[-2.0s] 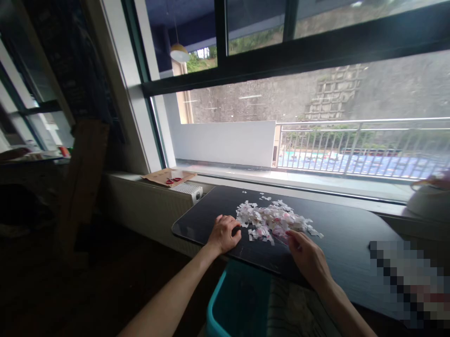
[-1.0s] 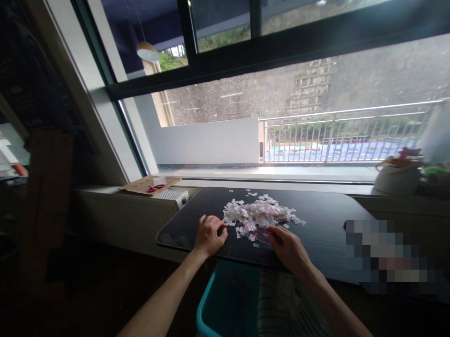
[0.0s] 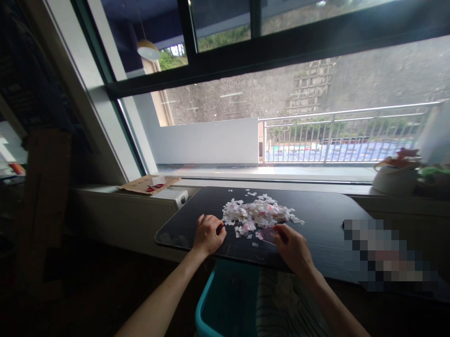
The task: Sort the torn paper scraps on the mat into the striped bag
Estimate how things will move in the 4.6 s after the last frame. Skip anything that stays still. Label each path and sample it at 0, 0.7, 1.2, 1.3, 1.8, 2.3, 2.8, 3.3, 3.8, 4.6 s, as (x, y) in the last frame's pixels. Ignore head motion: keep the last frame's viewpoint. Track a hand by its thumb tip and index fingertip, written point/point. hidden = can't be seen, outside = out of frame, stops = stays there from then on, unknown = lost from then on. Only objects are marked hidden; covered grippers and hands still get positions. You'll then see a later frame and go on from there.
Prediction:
transparent pink protractor: (269, 234) (273, 234) (272, 235) (272, 235) (282, 245) (283, 245) (293, 254) (287, 256) (288, 254) (285, 248)
right hand: (277, 234)/(272, 230) (283, 232)/(279, 228) (281, 234)/(276, 230) (282, 234)/(277, 230) (292, 241)/(288, 237) (296, 242)/(290, 237) (304, 251)/(299, 247) (298, 255)/(293, 251) (300, 252)/(293, 249) (298, 250)/(291, 247)

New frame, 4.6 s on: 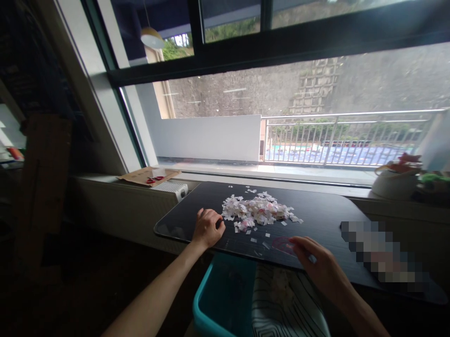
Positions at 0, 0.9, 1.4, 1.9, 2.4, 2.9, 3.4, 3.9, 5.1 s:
transparent pink protractor: (283, 245) (252, 255) (259, 243) (253, 247) (256, 236) (261, 229) (260, 228) (277, 231) (263, 249)
right hand: (296, 248)/(289, 244) (263, 258)/(256, 254) (270, 244)/(264, 239) (263, 247)/(257, 244) (266, 238)/(261, 233) (270, 231)/(266, 226) (269, 231)/(265, 227) (286, 233)/(281, 228) (274, 248)/(269, 243)

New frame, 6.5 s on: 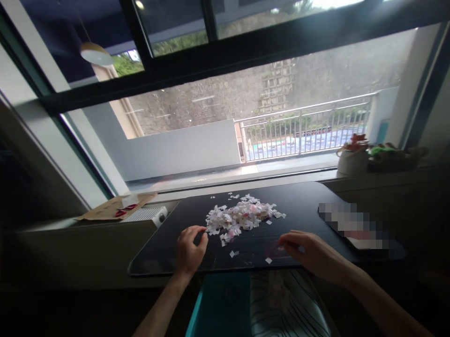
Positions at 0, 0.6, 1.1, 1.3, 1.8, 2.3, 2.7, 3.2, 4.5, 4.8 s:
transparent pink protractor: (276, 252) (254, 248) (254, 257) (255, 260) (258, 250) (260, 218) (251, 250) (253, 253) (270, 216) (276, 209)
left hand: (206, 233)/(209, 230) (244, 250)/(245, 250) (243, 261)/(243, 261) (244, 265)/(242, 264) (245, 254)/(246, 253) (253, 220)/(256, 221) (239, 251)/(241, 251) (241, 255)/(243, 256) (260, 220)/(264, 220) (271, 209)/(274, 210)
right hand: (284, 245)/(277, 247) (285, 227)/(279, 225) (288, 226)/(281, 226) (288, 226)/(281, 227) (287, 226)/(280, 227) (288, 224)/(281, 226) (289, 225)/(282, 226) (289, 224)/(282, 225) (305, 215)/(301, 211) (304, 216)/(298, 214)

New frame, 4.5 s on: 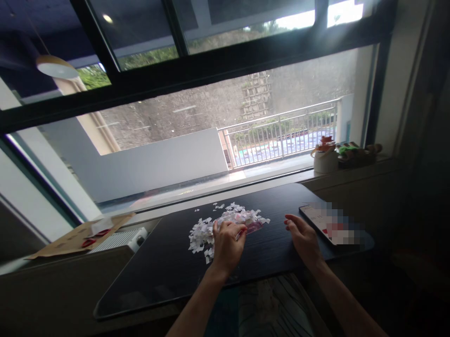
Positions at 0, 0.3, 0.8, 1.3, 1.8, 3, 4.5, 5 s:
transparent pink protractor: (254, 226) (261, 217) (253, 220) (244, 227) (248, 230) (207, 277) (229, 265) (224, 275)
left hand: (245, 231)/(248, 231) (255, 217)/(258, 218) (247, 223)/(251, 224) (235, 233)/(240, 232) (240, 236)/(246, 238) (192, 289)/(198, 287) (174, 260)/(175, 250) (174, 261)/(175, 250)
right hand: (287, 220)/(284, 216) (286, 221)/(282, 219) (285, 222)/(281, 221) (286, 223)/(281, 221) (286, 223)/(281, 221) (287, 228)/(284, 224) (240, 261)/(240, 262) (235, 272)/(236, 273)

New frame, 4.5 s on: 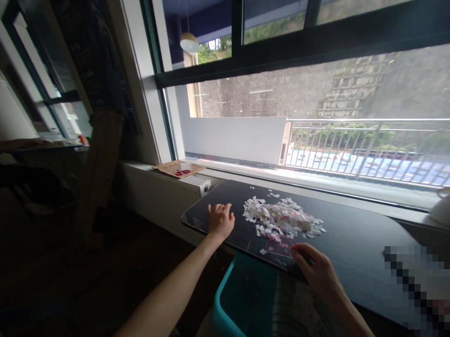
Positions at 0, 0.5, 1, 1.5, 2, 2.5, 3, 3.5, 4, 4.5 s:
transparent pink protractor: (279, 246) (274, 251) (285, 244) (278, 250) (278, 252) (280, 248) (284, 244) (286, 244) (287, 243) (291, 238)
right hand: (293, 250)/(290, 251) (288, 255)/(285, 257) (298, 248)/(295, 247) (292, 253)/(288, 253) (293, 254)/(289, 256) (295, 251)/(291, 254) (299, 254)/(296, 246) (301, 252)/(300, 246) (301, 251)/(299, 245) (303, 242)/(300, 237)

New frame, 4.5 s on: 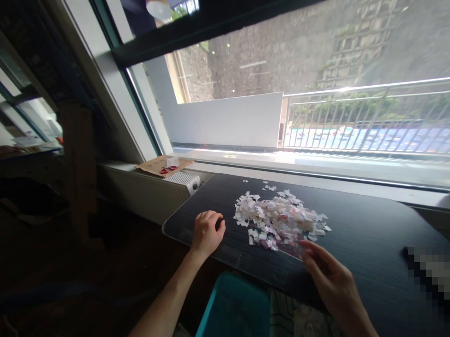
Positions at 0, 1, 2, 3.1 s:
transparent pink protractor: (290, 247) (280, 247) (290, 248) (277, 269)
right hand: (304, 254)/(301, 243) (298, 256)/(291, 246) (305, 257)/(300, 247) (297, 269)/(288, 264)

